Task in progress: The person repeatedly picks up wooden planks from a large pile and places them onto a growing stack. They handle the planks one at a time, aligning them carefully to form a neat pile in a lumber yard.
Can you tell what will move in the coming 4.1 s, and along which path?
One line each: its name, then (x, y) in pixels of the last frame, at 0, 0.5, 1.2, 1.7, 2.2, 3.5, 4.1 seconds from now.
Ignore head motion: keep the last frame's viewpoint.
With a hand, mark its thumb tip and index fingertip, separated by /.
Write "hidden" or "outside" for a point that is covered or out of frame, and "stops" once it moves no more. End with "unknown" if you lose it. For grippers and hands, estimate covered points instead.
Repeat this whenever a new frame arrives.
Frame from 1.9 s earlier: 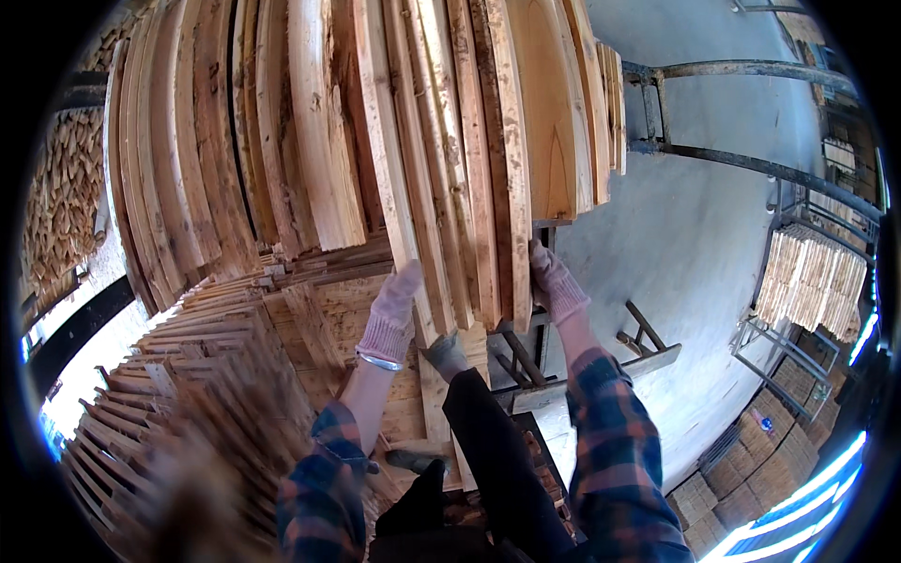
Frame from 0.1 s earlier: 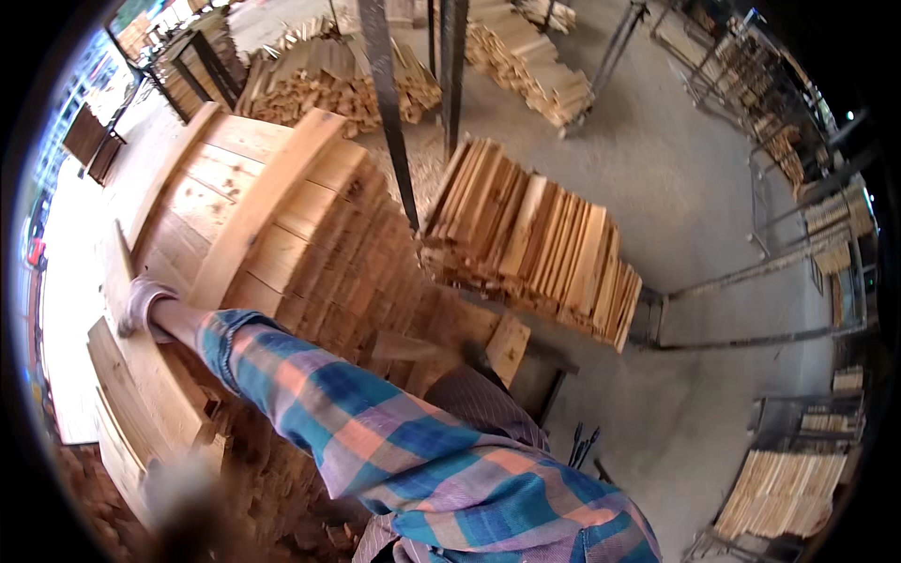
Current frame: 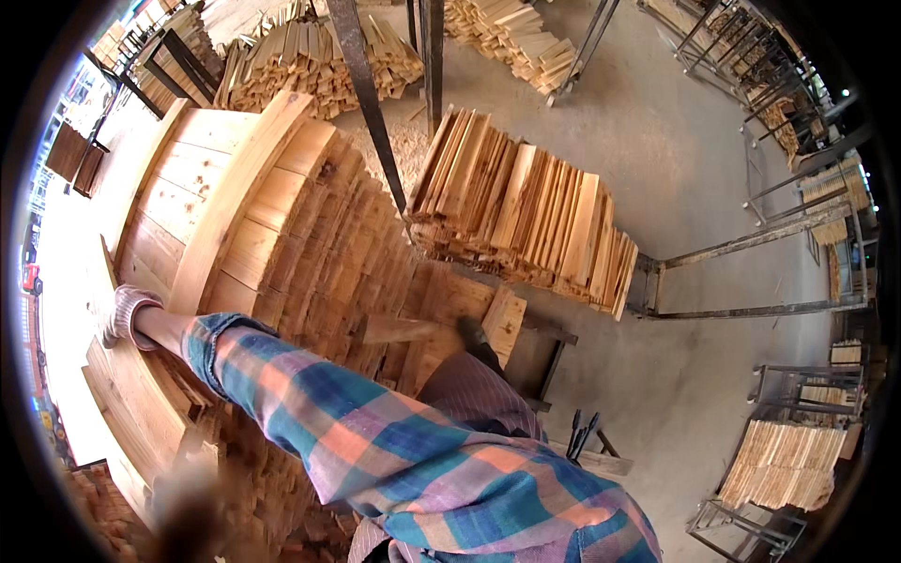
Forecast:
bundle of wooden planks: (135, 394) (177, 411) (182, 413) (189, 417) (187, 423) (188, 399) (183, 389)
left hand: (166, 463)/(165, 449) (161, 468)/(150, 458) (136, 499)/(131, 515) (175, 540)/(186, 552) (177, 540)/(188, 546) (182, 533)/(191, 539) (184, 544)/(193, 549)
right hand: (115, 352)/(109, 327) (127, 293)/(131, 297) (140, 250)/(149, 239) (126, 321)/(131, 310) (130, 317)/(139, 317) (141, 322)/(154, 308) (148, 305)/(127, 240)

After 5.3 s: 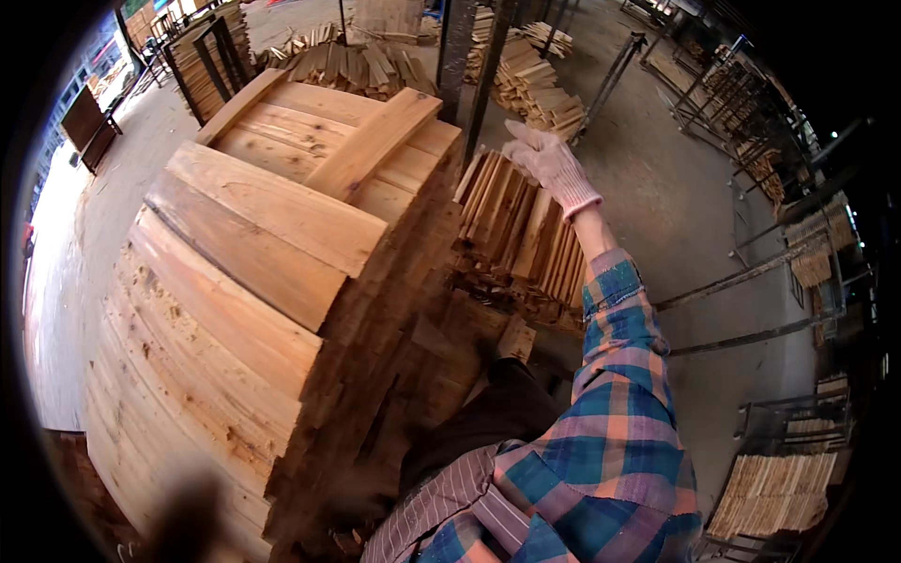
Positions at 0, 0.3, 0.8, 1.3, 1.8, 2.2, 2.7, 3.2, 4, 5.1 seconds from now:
small bundle of wooden planks: (538, 232) (538, 232) (538, 232) (546, 244) (546, 242) (540, 247) (542, 251) (551, 269) (384, 109) (293, 187)
rough-edged wooden plank: hidden hidden (532, 242) (527, 241) (529, 237) (528, 237) (531, 243) (539, 256) (334, 124) (203, 267)
left hand: (163, 515)/(158, 501) (467, 345)/(456, 330) (501, 284)/(499, 294) (505, 277)/(506, 286) (505, 291)/(505, 290) (496, 271)/(499, 278) (508, 299)/(501, 296) (549, 296)/(536, 298) (416, 130)/(379, 114) (208, 276)/(215, 280)
right hand: (523, 169)/(526, 148) (548, 344)/(547, 335) (544, 326)/(542, 330) (545, 298)/(535, 303) (546, 288)/(533, 294) (530, 287)/(528, 291) (541, 298)/(536, 310) (561, 298)/(548, 304) (448, 63)/(421, 84) (300, 124)/(302, 105)

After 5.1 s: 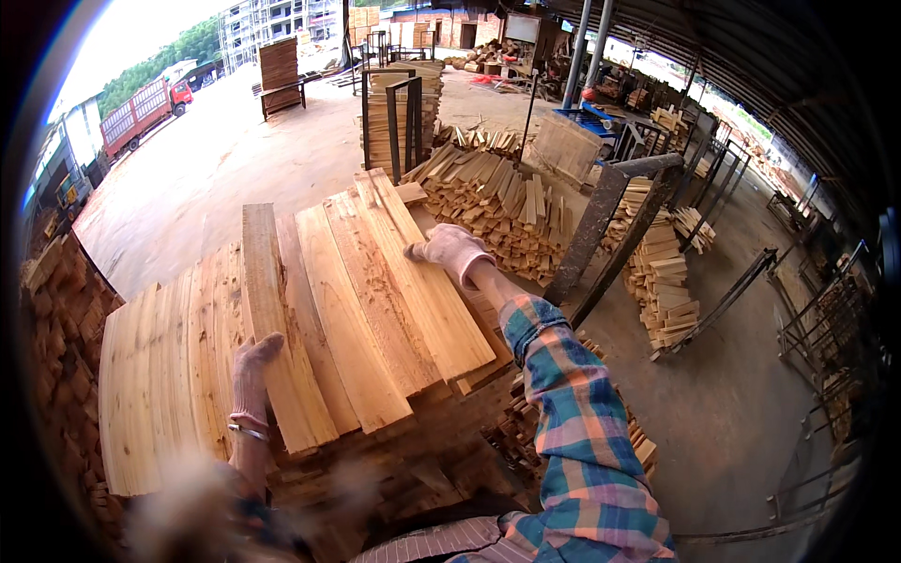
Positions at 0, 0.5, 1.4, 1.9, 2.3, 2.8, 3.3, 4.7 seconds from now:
small bundle of wooden planks: (387, 296) (398, 292) (403, 251) stops
rough-edged wooden plank: (275, 324) (272, 326) (225, 346) (141, 421) (136, 418) (155, 426) (152, 434) (141, 444)
knotted wooden plank: hidden hidden (376, 304) (408, 410) (403, 401) (304, 303) (282, 307) (240, 284)
left hand: (274, 336)/(278, 338) (271, 334)/(275, 336) (197, 353)/(215, 351) (136, 431)/(146, 419) (131, 432)/(138, 417) (154, 443)/(132, 415) (184, 434)/(172, 401) (182, 475)/(156, 421)
right hand: (409, 257)/(423, 235) (438, 260)/(440, 239) (471, 383)/(449, 322) (401, 436)/(362, 436) (396, 435)/(360, 419) (340, 347)/(320, 313) (326, 345)/(303, 304) (267, 321)/(246, 284)

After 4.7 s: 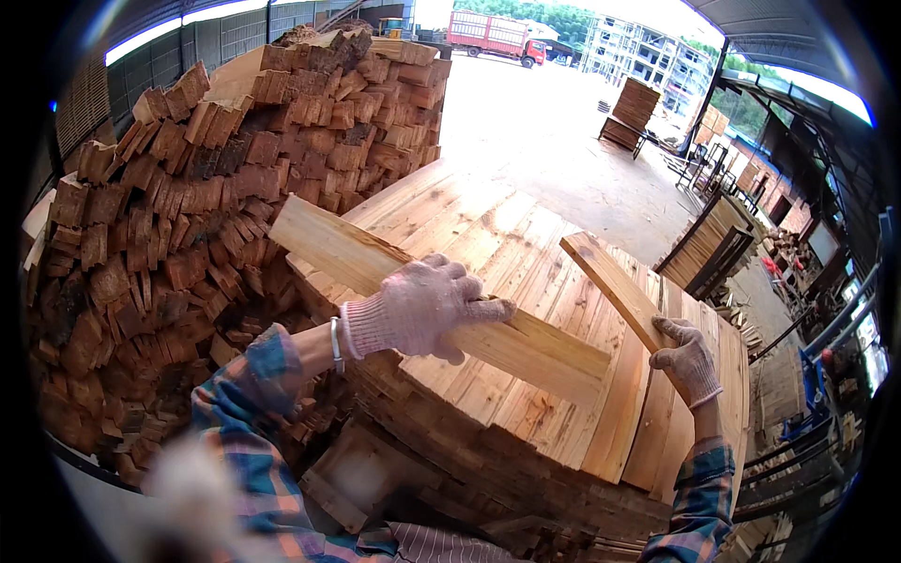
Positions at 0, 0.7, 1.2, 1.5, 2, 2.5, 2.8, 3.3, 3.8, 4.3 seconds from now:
rough-edged wooden plank: (443, 303) (406, 308) (438, 315) (490, 346) (508, 351) (484, 338) (465, 330) (459, 329) (462, 330) (499, 352)
knotted wooden plank: (626, 298) (522, 218) (531, 203) stops
greyish wooden plank: hidden hidden hidden hidden hidden hidden outside (643, 385) (657, 409) (675, 439)
left hand: (452, 370)/(498, 315) (458, 371)/(495, 334) (464, 372)/(498, 330) (451, 358)/(487, 313) (516, 385)/(492, 300) (494, 376)/(486, 306) (475, 377)/(499, 323) (479, 377)/(503, 325) (461, 366)/(490, 319) (452, 354)/(488, 317)
right hand: (654, 362)/(658, 319) (522, 218)/(515, 196) (559, 244)/(555, 216) (737, 440)/(751, 413) (511, 543)/(514, 546) outside outside (681, 486)/(697, 436) (655, 431)/(646, 409) (661, 453)/(658, 418)

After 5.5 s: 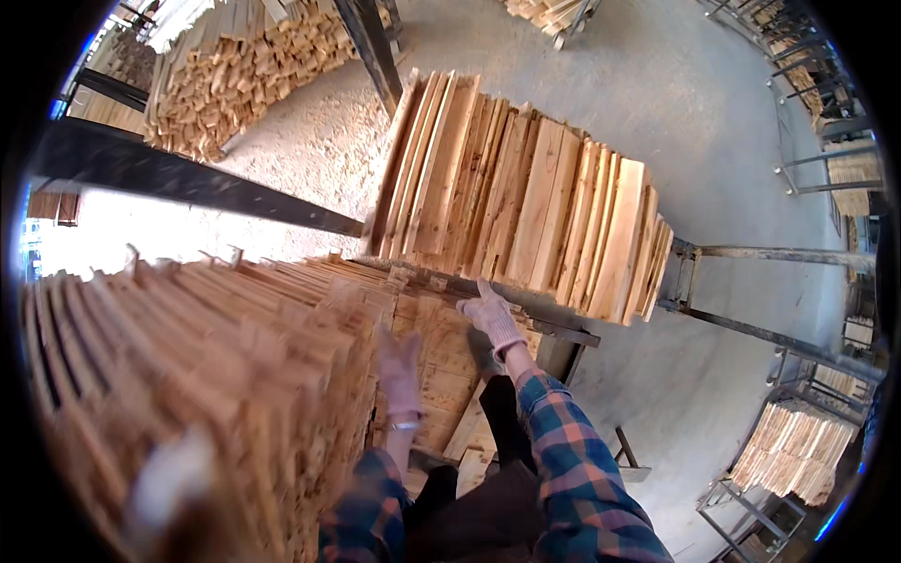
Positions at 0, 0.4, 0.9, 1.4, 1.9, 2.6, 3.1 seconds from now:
thick bundle of wooden planks: (425, 166) (424, 175) (426, 172) (457, 180) (474, 246) (473, 300) (183, 99)
left hand: (414, 338)/(384, 323) (389, 244)/(355, 248) (406, 254)/(375, 250) (457, 229)/(421, 213) (431, 311)/(435, 311) (424, 360)/(428, 344) unknown
right hand: (460, 309)/(480, 282) (453, 264)/(469, 264) (451, 236)/(447, 239) (484, 230)/(499, 220) (512, 305)/(516, 306) (535, 324)/(510, 324) (566, 460)/(467, 394)

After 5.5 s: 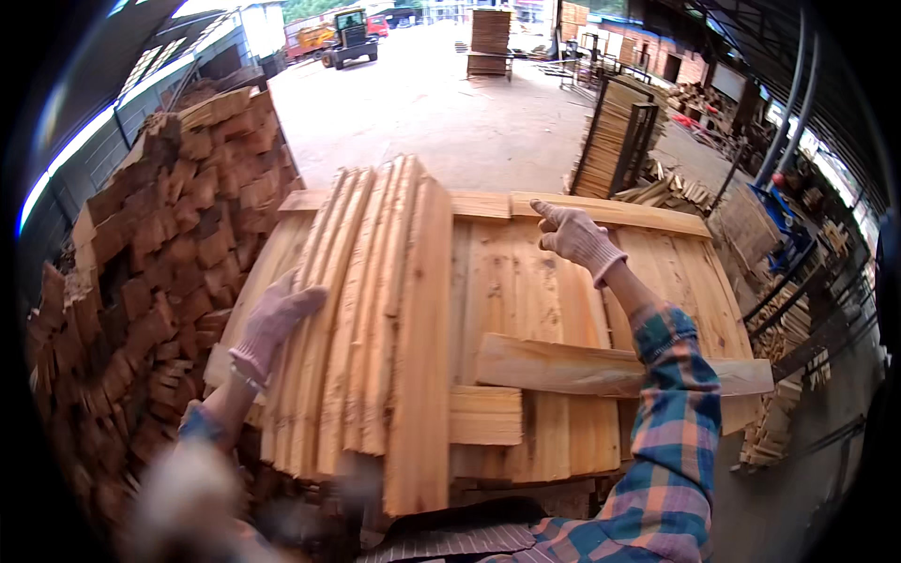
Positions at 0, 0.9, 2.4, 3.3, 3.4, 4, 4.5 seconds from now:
thick bundle of wooden planks: (369, 324) (289, 315) (323, 316) (315, 330) (321, 331) (316, 331) (307, 344)
narrow wooden plank: (612, 214) (568, 217) stops
left hand: (312, 299)/(307, 285) (235, 283)/(254, 259) (276, 283)/(282, 296) (310, 342)/(318, 288) (324, 347)/(330, 295) (292, 336)/(280, 291) (224, 301)/(232, 293)
right hand: (537, 242)/(533, 216) (308, 229)/(326, 233) (376, 274)/(378, 273) (402, 265)/(409, 252) (415, 250)/(418, 242) (416, 277)/(422, 274) (408, 285)/(406, 288)

